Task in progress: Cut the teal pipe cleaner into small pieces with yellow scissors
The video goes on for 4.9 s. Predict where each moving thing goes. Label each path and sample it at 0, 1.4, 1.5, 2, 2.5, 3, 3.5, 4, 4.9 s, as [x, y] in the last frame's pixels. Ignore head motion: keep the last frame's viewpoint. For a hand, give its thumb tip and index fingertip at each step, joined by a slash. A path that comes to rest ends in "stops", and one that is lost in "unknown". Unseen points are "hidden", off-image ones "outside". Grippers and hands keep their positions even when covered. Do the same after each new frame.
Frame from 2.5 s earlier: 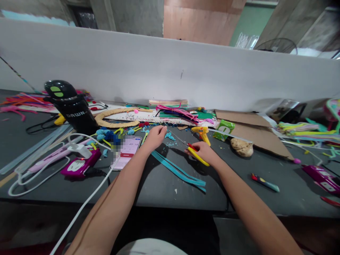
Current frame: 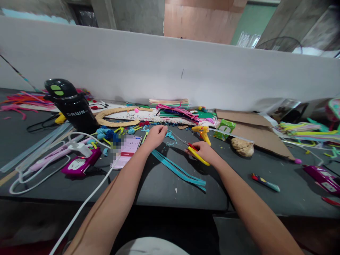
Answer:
small teal pipe cleaner piece: [166, 127] [166, 128] [166, 128] [162, 128] [151, 129] hidden hidden hidden hidden
small teal pipe cleaner piece: hidden hidden hidden hidden hidden [164, 133] [163, 131] [162, 126] [166, 125]
left hand: [168, 127]/[164, 136] [167, 129]/[166, 134] [167, 129]/[166, 134] [163, 128]/[161, 134] [152, 127]/[150, 131] [162, 133]/[165, 132] [162, 131]/[162, 131] [164, 127]/[163, 126] [168, 125]/[164, 132]

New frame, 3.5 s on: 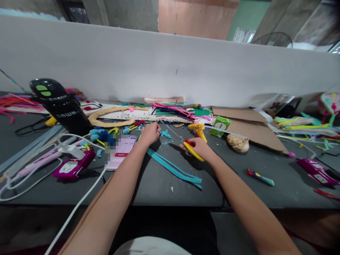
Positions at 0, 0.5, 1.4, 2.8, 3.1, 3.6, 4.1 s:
small teal pipe cleaner piece: [159, 130] [158, 125] [161, 124] stops
left hand: [158, 130]/[159, 130] [159, 126]/[159, 125] [163, 123]/[160, 131] stops

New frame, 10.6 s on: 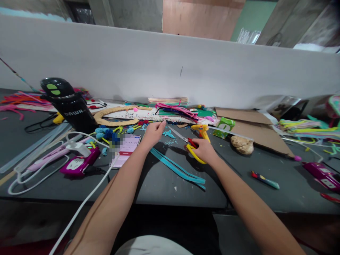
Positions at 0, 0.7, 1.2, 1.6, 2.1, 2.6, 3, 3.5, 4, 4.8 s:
small teal pipe cleaner piece: [165, 123] [164, 122] [165, 123] [165, 123] [166, 123] [165, 123] [165, 123] [165, 123] [164, 123] [152, 131]
left hand: [166, 122]/[160, 133] [166, 122]/[160, 133] [166, 122]/[160, 133] [166, 122]/[160, 133] [166, 122]/[160, 132] [165, 122]/[160, 133] [165, 122]/[160, 134] [166, 122]/[160, 133] [165, 122]/[159, 133] [152, 133]/[151, 135]

